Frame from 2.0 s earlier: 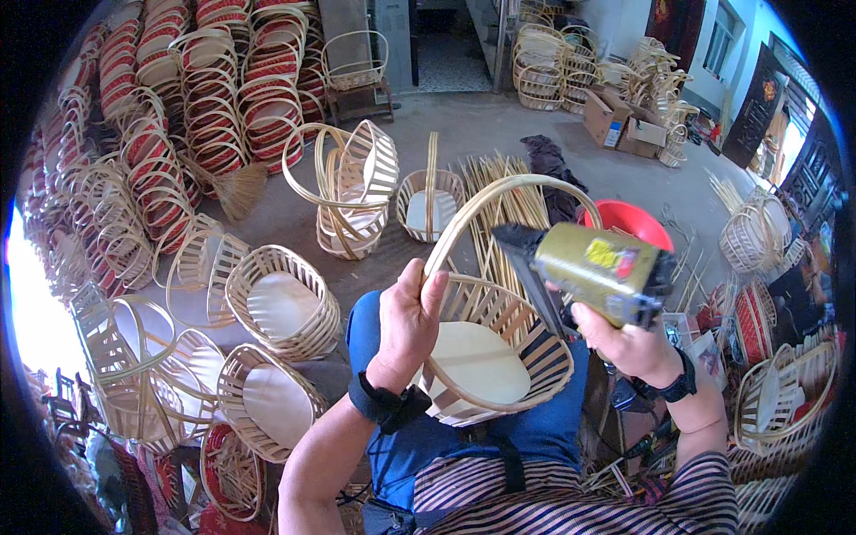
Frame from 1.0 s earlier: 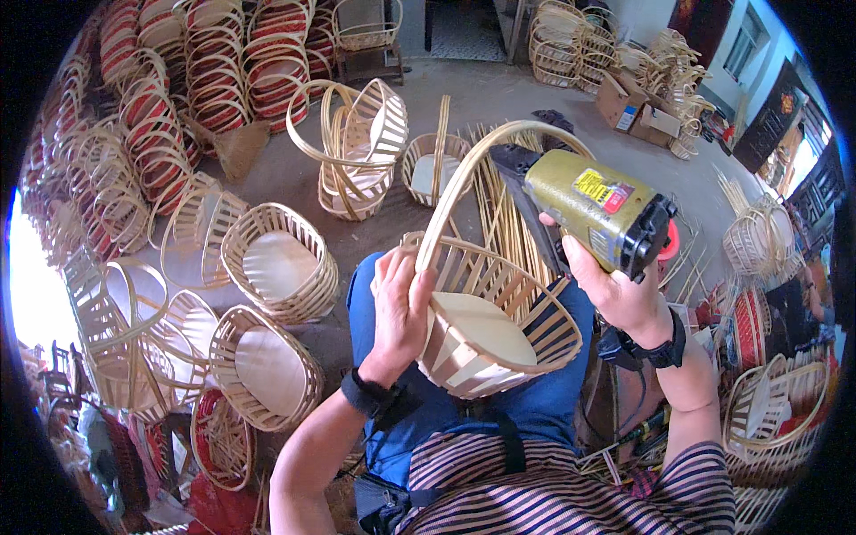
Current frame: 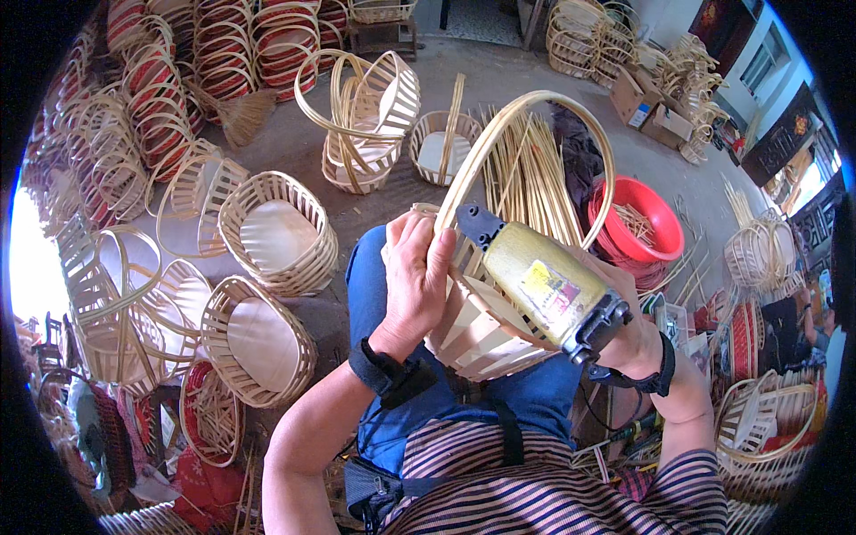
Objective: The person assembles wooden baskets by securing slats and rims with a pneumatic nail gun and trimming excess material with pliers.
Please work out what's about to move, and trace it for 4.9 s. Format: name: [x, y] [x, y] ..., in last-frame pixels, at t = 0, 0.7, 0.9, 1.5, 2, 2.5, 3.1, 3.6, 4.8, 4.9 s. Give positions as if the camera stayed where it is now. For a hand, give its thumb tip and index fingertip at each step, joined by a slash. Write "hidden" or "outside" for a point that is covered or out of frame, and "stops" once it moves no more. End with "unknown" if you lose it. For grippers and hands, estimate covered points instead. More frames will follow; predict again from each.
oval slatted basket with arched handle: [488, 297] [462, 245] [442, 263] [381, 320] [364, 335] [374, 336] [419, 307] [425, 305] [368, 335] [380, 330]
olive-green nail gun with silver magazine: [539, 284] [642, 347] [631, 373] [639, 356] stops
left hand: [463, 222]/[455, 225] [418, 188]/[400, 197] [431, 239]/[404, 237] [315, 293]/[312, 298] [280, 300]/[277, 301] [288, 290]/[277, 299] [366, 277]/[355, 285] [381, 284]/[348, 215] [280, 298]/[271, 271] [291, 301]/[283, 274]
right hand: [547, 320]/[548, 229] [645, 339]/[641, 339] [642, 365]/[635, 368] [570, 339]/[572, 322] [531, 345]/[534, 347] [505, 347]/[521, 352] [524, 325]/[518, 334] [531, 340]/[528, 345] [502, 358]/[504, 358] [508, 353]/[515, 350]

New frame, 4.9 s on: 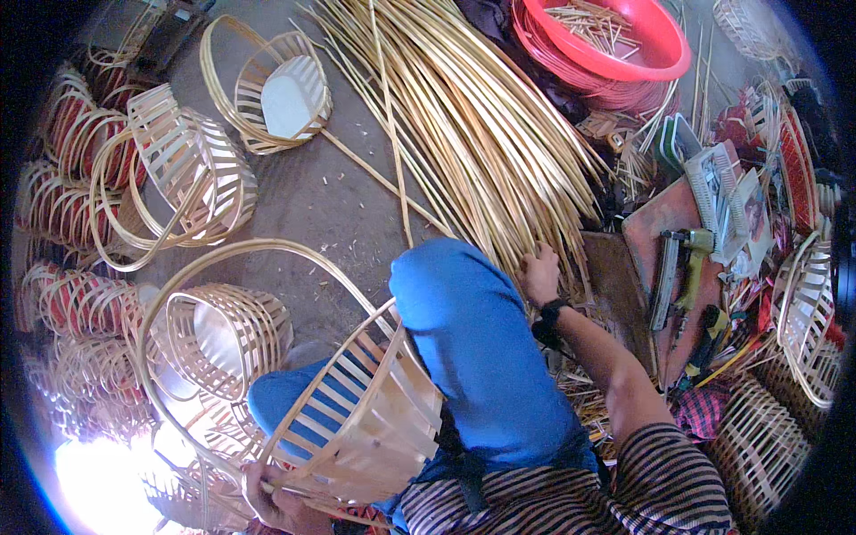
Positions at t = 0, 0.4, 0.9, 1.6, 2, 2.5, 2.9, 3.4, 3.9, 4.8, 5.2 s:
oval slatted basket with arched handle: [353, 408] [375, 387] [406, 374] [403, 347] [382, 342] [384, 348] [395, 342] [396, 343] [408, 343] [383, 371] [391, 377]
yellow nail gun with black grip: [708, 338] [708, 338] [708, 338] [708, 338] [708, 338] [706, 291] [718, 309] outside outside outside [456, 531]
long bamboo strip: hidden [542, 199] [276, 254] [240, 265] [179, 283] [232, 276] [262, 270] [283, 271] [290, 270] [276, 303] [286, 315]
left hand: [271, 471]/[253, 446] [323, 420]/[302, 384] [386, 357]/[369, 328] [250, 221]/[296, 232] [394, 366]/[330, 307] [409, 354]/[343, 281] [423, 343]/[357, 270] [429, 338]/[360, 271] [437, 335]/[360, 269] [298, 317]/[247, 281] [303, 316]/[239, 286]
right hand: [527, 258]/[533, 251] [610, 306]/[602, 302] [454, 426]/[452, 415] [416, 390]/[443, 397] [405, 400]/[423, 398] [706, 272]/[712, 269] [718, 275]/[717, 267] [552, 426]/[538, 410] [535, 420]/[523, 402] [533, 431]/[520, 413] [525, 433]/[512, 413]

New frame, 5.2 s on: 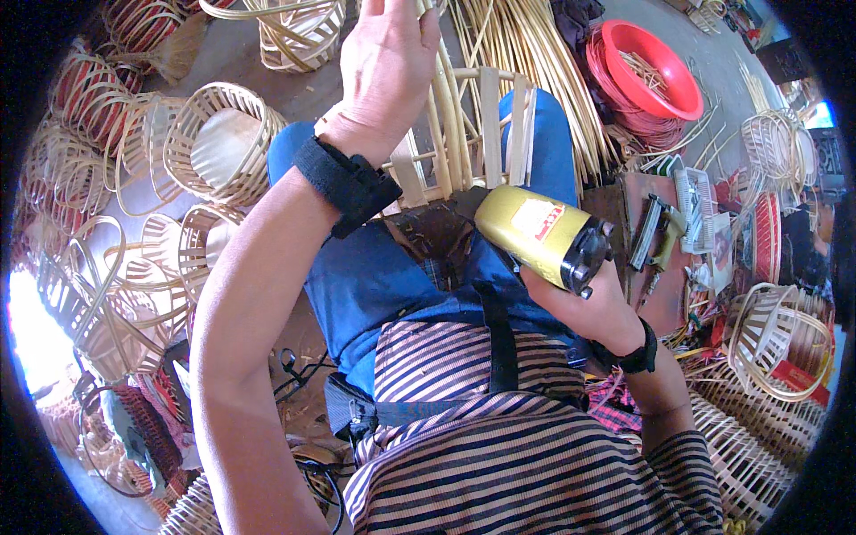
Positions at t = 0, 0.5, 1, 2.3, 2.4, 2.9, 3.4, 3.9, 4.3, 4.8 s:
oval slatted basket with arched handle: [452, 136] [437, 159] [435, 172] [369, 161] [378, 176] [462, 49] [480, 81] [522, 61] [534, 55] [481, 105]
olive-green nail gun with silver magazine: [659, 233] [659, 233] [659, 233] [659, 233] [659, 233] [652, 228] [783, 234] [558, 119] [579, 110] [656, 218]
yellow nail gun with black grip: [538, 237] [578, 205] [569, 165] [738, 285] [732, 322] [732, 322] [732, 322] [732, 322] [732, 322] hidden
long bamboo strip: [428, 27] [425, 8] [446, 14] outside outside [218, 34] [240, 52] [257, 68] [253, 62] hidden
left hand: [437, 37]/outside [440, 3]/[469, 37] [462, 25]/[482, 61] outside outside [331, 3]/outside outside [362, 19]/outside [366, 6]/outside outside
right hand: [537, 269]/[531, 239] [561, 246]/[561, 208] [571, 196]/[558, 160] [662, 303]/[683, 291] [661, 294]/[680, 284] [646, 222]/[656, 218] [649, 202]/[649, 181] [484, 168]/[486, 107] [490, 156]/[490, 97] [656, 199]/[648, 196]

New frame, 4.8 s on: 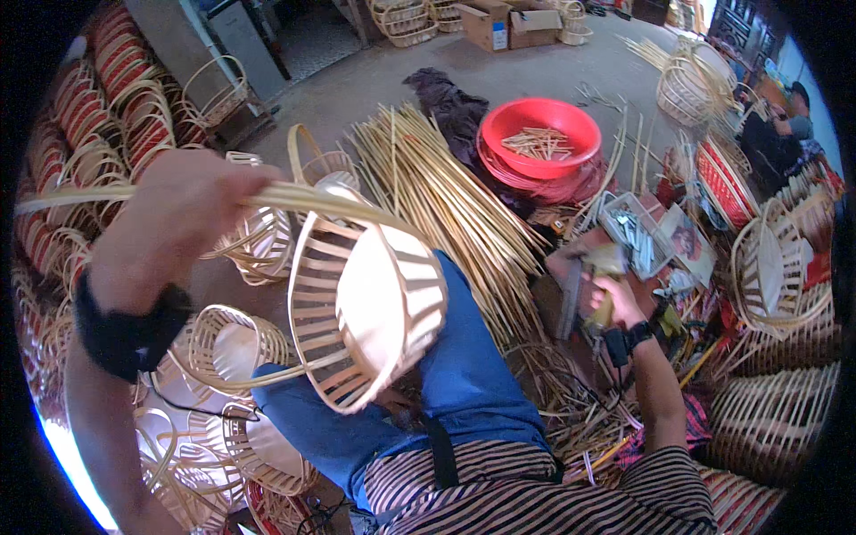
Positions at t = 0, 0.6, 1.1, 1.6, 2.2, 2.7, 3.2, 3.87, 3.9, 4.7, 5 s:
oval slatted basket with arched handle: [358, 305] [375, 335] [372, 336] [367, 336] [368, 345] [313, 329] [344, 349] [338, 351] stops
olive-green nail gun with silver magazine: [595, 281] [591, 282] [584, 284] [584, 284] [584, 284] [584, 284] [584, 284] [600, 290] [599, 283] [424, 289] [432, 286]
long bamboo strip: [160, 194] [250, 167] [240, 273] [253, 279] [259, 280] [198, 237] [275, 269] [263, 269] [265, 268] [281, 256] [285, 254]
left hand: [254, 191]/[273, 171] [376, 218]/[369, 204] [238, 268]/[227, 262] [264, 276]/[248, 232] [278, 277]/[263, 237] [167, 286]/[163, 294] [262, 290]/[258, 242] [260, 283]/[242, 250] [260, 282]/[244, 254] [275, 273]/[253, 258] [276, 275]/[257, 258]
right hand: [599, 258]/[593, 259] [451, 204]/[439, 170] [361, 232]/[383, 221] [368, 243]/[389, 221] [309, 251]/[334, 209] [328, 163]/[354, 139] [370, 243]/[380, 217] [606, 280]/[616, 269] [603, 277]/[613, 267] [441, 302]/[428, 273] [443, 301]/[435, 274]

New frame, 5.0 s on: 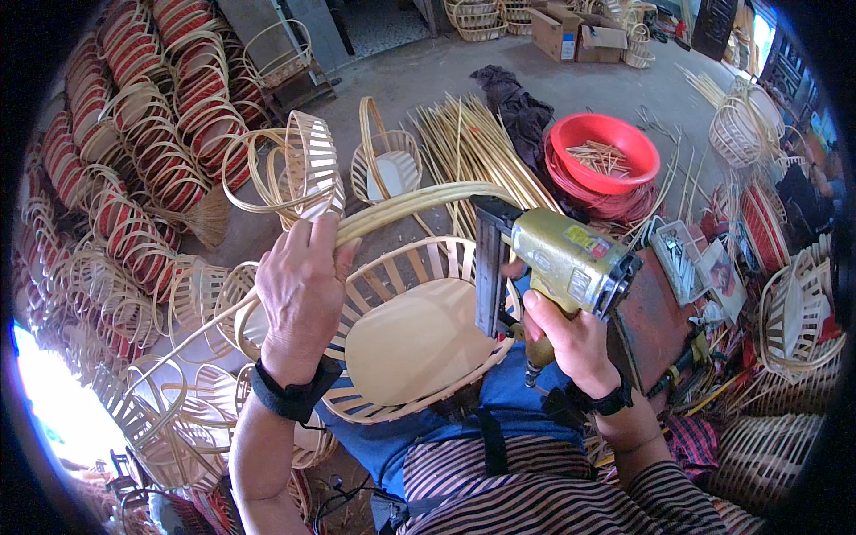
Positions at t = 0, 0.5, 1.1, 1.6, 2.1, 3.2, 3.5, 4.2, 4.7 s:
oval slatted basket with arched handle: [412, 325] [408, 324] [399, 331] [414, 337] [407, 338] [415, 341] [411, 339] [438, 324] [447, 323]
olive-green nail gun with silver magazine: [552, 267] [547, 258] [494, 284] [404, 334] [427, 353] [427, 353] [427, 353] [447, 339] [478, 284]
long bamboo strip: [374, 214] [339, 205] [361, 215] [381, 187] [335, 222] [335, 259] [335, 244] [426, 173] [425, 162]
left hand: [360, 235]/[342, 213] [302, 247]/[296, 195] [350, 235]/[340, 192] [376, 201]/[349, 141] [357, 210]/[319, 196] [354, 328]/[353, 315] [351, 301]/[347, 304] [356, 296]/[353, 304] [388, 257]/[376, 266]
right hand: [535, 287]/[530, 260] [536, 275]/[529, 238] [481, 319]/[474, 301] [434, 325]/[427, 310] [342, 275]/[321, 155] [345, 286]/[321, 214] [340, 278]/[345, 219] [486, 347]/[461, 318] [511, 307]/[492, 269]

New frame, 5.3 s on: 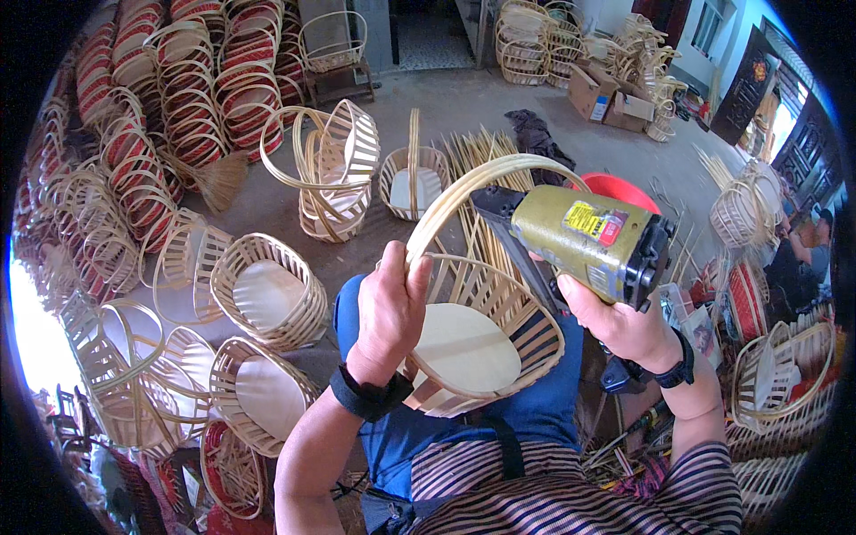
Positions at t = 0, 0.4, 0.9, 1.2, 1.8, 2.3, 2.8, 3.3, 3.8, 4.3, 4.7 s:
oval slatted basket with arched handle: [475, 330] [473, 326] [470, 328] [465, 328] [428, 294] [433, 303] [449, 316] [457, 311] [461, 314] [460, 335] [454, 343]
olive-green nail gun with silver magazine: [575, 245] [554, 207] [479, 318] [454, 319] [657, 293] [638, 350] stops
yellow nail gun with black grip: hidden hidden hidden hidden hidden [650, 400] [658, 402] [641, 374] [545, 368] [549, 330] [529, 320]
long bamboo strip: [488, 171] [467, 152] [471, 145] [468, 145] hidden hidden hidden hidden hidden hidden hidden
left hand: [433, 249]/[415, 258] [417, 276]/[409, 272] [427, 261]/[417, 265] [427, 259]/[417, 265] [346, 237]/[353, 243] [420, 264]/[395, 277] [442, 346]/[439, 275] [482, 323]/[478, 251] [492, 321]/[487, 248] [482, 334]/[448, 243] [482, 339]/[448, 250]
right hand: [573, 283]/[567, 251] [564, 230]/[556, 211] [532, 335]/[519, 256] [523, 333]/[508, 260] [634, 300]/[629, 299] [626, 357]/[622, 359] [641, 400]/[674, 401] [640, 379]/[638, 368] [551, 391]/[543, 366] [555, 358]/[547, 334] [535, 343]/[526, 321]

